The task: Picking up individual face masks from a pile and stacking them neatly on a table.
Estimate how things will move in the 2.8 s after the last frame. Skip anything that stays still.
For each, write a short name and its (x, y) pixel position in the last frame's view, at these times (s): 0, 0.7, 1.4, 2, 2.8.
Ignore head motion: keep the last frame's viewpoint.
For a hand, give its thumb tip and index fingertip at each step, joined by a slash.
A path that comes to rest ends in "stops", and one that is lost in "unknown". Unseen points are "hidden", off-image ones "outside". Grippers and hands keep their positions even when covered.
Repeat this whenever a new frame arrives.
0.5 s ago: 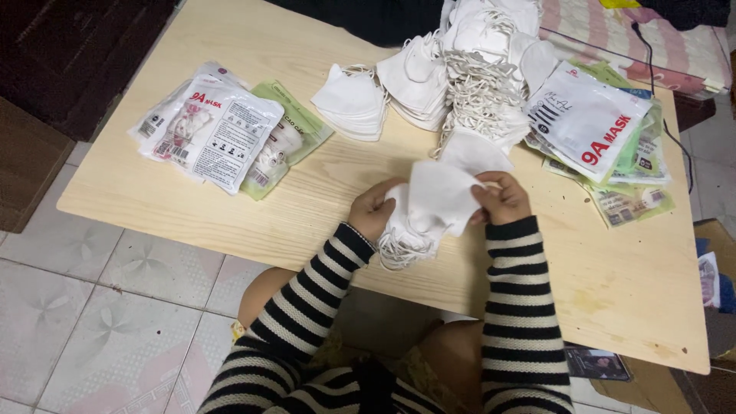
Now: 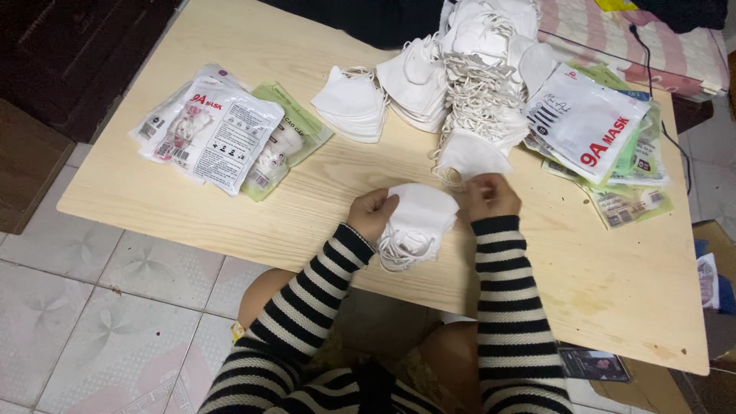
white face mask: (473, 156) (464, 162) (425, 201) (429, 206) (426, 214)
white face mask: hidden hidden (469, 154) (469, 154) (485, 149)
left hand: (399, 195)/(404, 194) (405, 201)/(412, 192) (383, 188)/(393, 187) (394, 191)/(400, 186) (398, 198)/(404, 193)
right hand: (470, 183)/(474, 178) (495, 174)/(499, 175) (460, 188)/(462, 186) (483, 174)/(496, 163) (518, 162)/(525, 164)

